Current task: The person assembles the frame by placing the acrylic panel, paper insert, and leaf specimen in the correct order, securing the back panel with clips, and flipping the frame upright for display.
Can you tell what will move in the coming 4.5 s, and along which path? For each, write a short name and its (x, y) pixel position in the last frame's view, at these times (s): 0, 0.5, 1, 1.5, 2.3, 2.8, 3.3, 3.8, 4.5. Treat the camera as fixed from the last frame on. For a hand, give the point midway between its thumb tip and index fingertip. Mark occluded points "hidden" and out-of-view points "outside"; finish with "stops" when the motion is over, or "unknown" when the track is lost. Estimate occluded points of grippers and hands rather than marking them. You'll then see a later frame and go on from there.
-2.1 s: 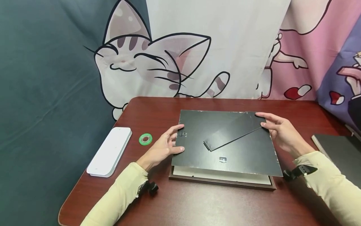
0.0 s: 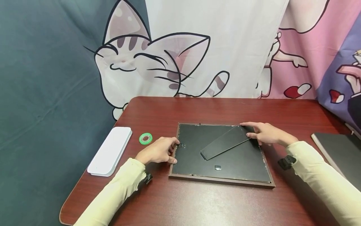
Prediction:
left hand: (177, 154) (177, 154) (177, 154) (176, 154) (174, 154) (174, 152) (176, 146) (173, 141) (187, 149)
right hand: (243, 130) (244, 132) (244, 132) (247, 130) (250, 135) stops

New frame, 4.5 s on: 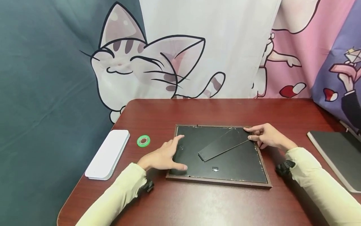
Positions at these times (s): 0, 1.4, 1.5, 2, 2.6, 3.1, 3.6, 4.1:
left hand: (184, 150) (188, 158) (188, 159) (188, 160) (189, 161) (188, 157) stops
right hand: (246, 135) (246, 135) (245, 135) (245, 137) (255, 135) (253, 135) (252, 136) (251, 138)

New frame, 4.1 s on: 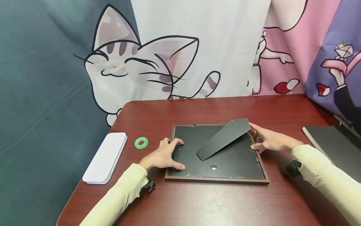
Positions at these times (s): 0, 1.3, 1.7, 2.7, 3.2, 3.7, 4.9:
left hand: (185, 156) (191, 137) (190, 138) (214, 127) (217, 123) (220, 125) (222, 125)
right hand: (248, 135) (250, 136) (251, 136) (226, 116) (224, 121) (235, 132) (232, 132)

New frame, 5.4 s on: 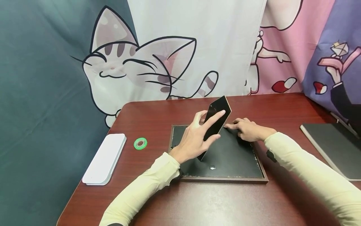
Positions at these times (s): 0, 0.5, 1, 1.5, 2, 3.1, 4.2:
black backing board with stand: (213, 151) (214, 151) (213, 151) (214, 151) (214, 151) (213, 151) (189, 109)
brown wooden picture frame: (213, 152) (213, 152) (213, 152) (213, 152) (213, 152) (213, 152) (187, 111)
left hand: (221, 125) (219, 129) (218, 145) (205, 153) (168, 151) (168, 158) (165, 108)
right hand: (232, 130) (237, 128) (256, 110) (242, 116) (212, 148) (208, 149) (197, 108)

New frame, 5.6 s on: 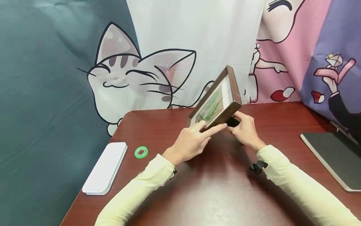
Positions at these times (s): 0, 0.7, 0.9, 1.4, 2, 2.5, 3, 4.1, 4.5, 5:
brown wooden picture frame: (214, 105) (211, 107) (211, 108) (211, 108) (209, 110) (204, 114) (196, 119) (195, 122) (199, 119) (200, 115)
left hand: (215, 129) (208, 134) (205, 136) (204, 135) (207, 136) (212, 142) (227, 152) (163, 119) (170, 130) (175, 129)
right hand: (225, 121) (225, 117) (236, 107) (239, 103) (234, 103) (240, 95) (232, 93) (221, 138) (227, 133) (228, 127)

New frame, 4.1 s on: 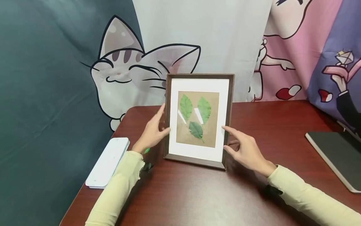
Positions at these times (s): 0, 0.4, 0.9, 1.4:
brown wooden picture frame: (199, 119) (202, 116) (204, 112) (206, 109)
left hand: (166, 116) (173, 126) (178, 125) (179, 120)
right hand: (224, 136) (230, 130) (232, 125) (232, 124)

